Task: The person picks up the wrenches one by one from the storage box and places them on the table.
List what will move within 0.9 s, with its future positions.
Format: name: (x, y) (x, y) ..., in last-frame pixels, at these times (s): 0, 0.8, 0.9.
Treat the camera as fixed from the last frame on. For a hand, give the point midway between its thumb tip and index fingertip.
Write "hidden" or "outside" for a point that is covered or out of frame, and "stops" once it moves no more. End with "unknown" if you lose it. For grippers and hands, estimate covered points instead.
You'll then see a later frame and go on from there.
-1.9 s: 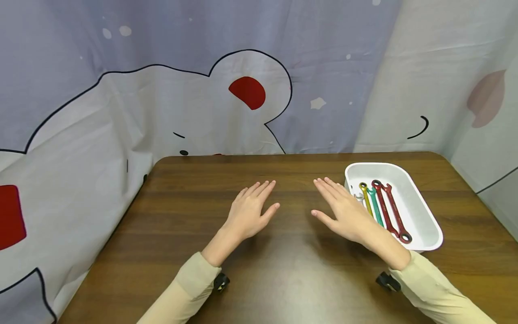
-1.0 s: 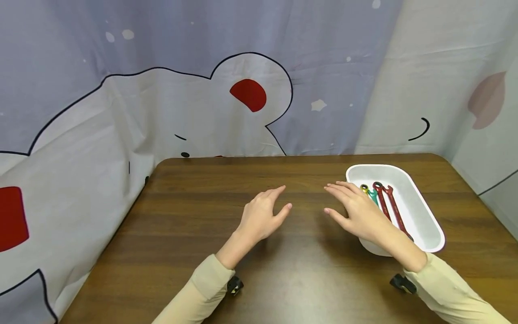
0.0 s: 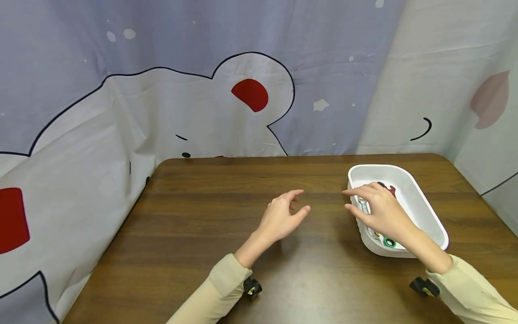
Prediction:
left hand: (304, 198) (317, 195) (319, 195)
right hand: (341, 199) (355, 195) (356, 194)

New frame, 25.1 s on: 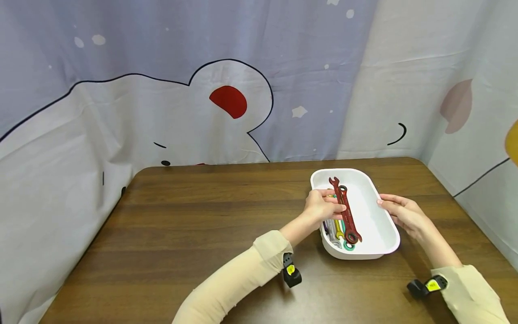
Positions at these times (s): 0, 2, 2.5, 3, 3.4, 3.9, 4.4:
large dark red wrench: (343, 210) (318, 210) (312, 214) (310, 215) (309, 218) stops
left hand: (338, 199) (314, 199) (309, 201) (306, 204) (305, 207) stops

